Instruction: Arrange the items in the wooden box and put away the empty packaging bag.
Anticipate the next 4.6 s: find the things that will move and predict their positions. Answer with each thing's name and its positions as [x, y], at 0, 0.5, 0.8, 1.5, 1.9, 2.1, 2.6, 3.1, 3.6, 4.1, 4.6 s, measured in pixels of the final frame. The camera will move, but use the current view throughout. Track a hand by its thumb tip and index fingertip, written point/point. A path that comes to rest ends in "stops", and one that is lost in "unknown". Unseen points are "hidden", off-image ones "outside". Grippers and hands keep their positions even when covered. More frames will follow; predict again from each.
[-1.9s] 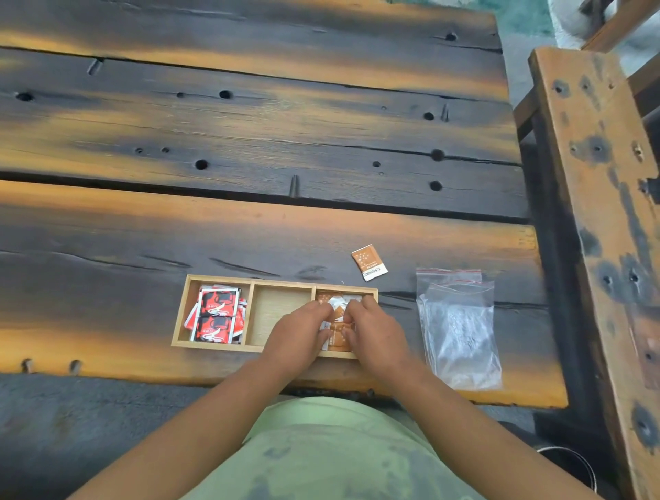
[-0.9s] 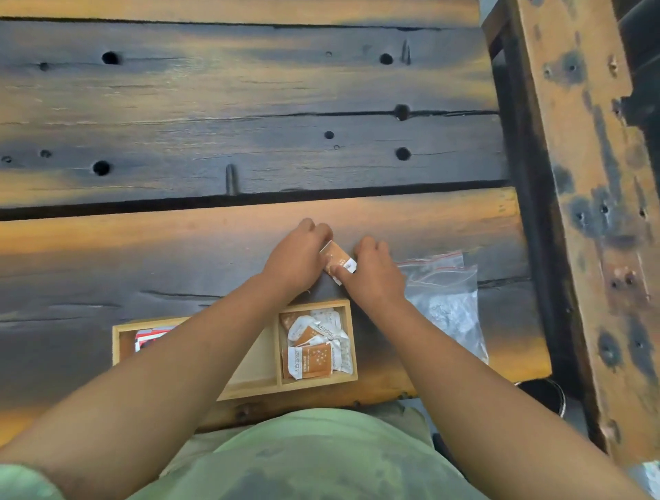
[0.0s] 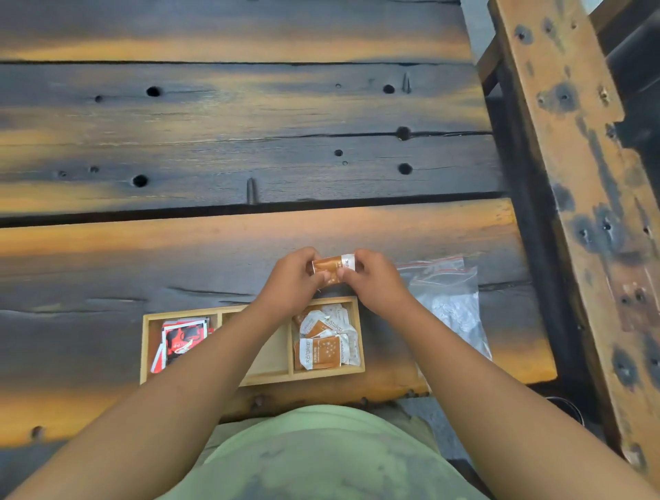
brown and white sachet: [333, 268] [324, 307] [321, 323] stops
clear plastic zip bags: [450, 307] [450, 307] [450, 307] [450, 307] [450, 307] [450, 307] [450, 307] [450, 307] [438, 321] [445, 323] [458, 328]
left hand: [329, 272]/[325, 272] [312, 307]/[307, 300] [313, 322]/[304, 318] [316, 317]/[303, 314] [323, 326]/[305, 320] [317, 330]/[301, 326] [323, 344]/[316, 341] [412, 339]/[405, 335] [430, 328]/[405, 316] [440, 320]/[439, 334] [448, 327]/[451, 330]
right hand: [341, 268]/[352, 276] [329, 308]/[344, 312] [328, 321]/[343, 318] [326, 317]/[343, 312] [329, 322]/[345, 320] [332, 324]/[346, 314] [356, 350]/[365, 338] [460, 333]/[464, 321] [466, 314]/[477, 306] [474, 311]/[473, 306] [486, 312]/[475, 313]

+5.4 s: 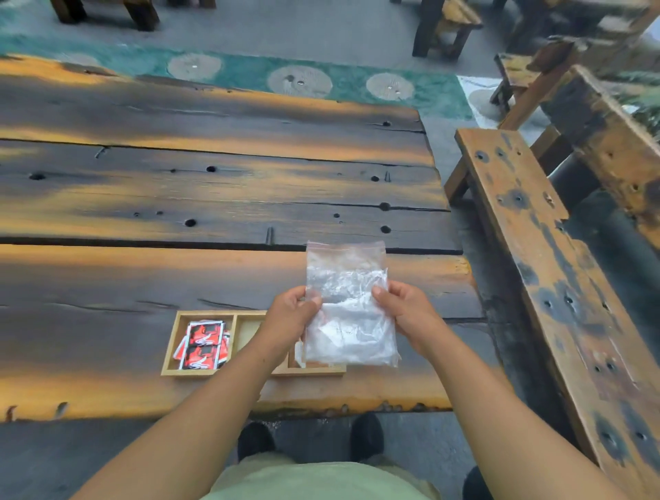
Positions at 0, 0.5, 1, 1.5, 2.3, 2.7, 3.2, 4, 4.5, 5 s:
clear plastic zip bags: [349, 304] [297, 269] [329, 178] [356, 181] [351, 155] [348, 157] [342, 174] [489, 292] outside outside
left hand: [320, 297]/[326, 298] [260, 270]/[271, 271] [273, 189]/[284, 168] [280, 161]/[280, 156] [314, 161]/[307, 119] [318, 166]/[321, 135] [304, 178]/[317, 160] [444, 266]/[451, 272] outside outside
right hand: [372, 289]/[366, 296] [317, 267]/[318, 267] [370, 180]/[358, 166] [403, 160]/[421, 148] [407, 180]/[385, 113] [404, 183]/[413, 87] [377, 179]/[371, 168] [531, 340]/[520, 319] outside outside

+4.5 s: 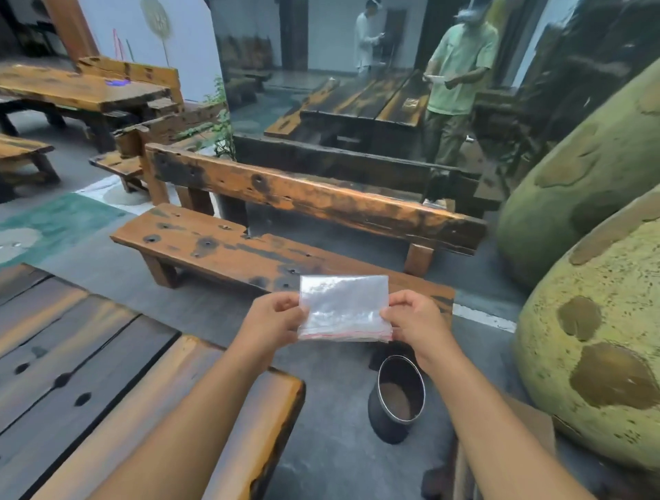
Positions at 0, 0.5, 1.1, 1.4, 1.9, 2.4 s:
clear plastic zip bags: [344, 307] [433, 286] [423, 318] [415, 345] [400, 382] [400, 387]
left hand: [307, 313]/[311, 317] [398, 288]/[403, 282] [396, 314]/[397, 311] [392, 343]/[393, 339] [378, 377]/[383, 380] [378, 379]/[382, 385]
right hand: [384, 316]/[382, 310] [461, 296]/[465, 291] [447, 328]/[448, 323] [433, 354]/[434, 350] [418, 387]/[417, 388] [418, 391]/[417, 394]

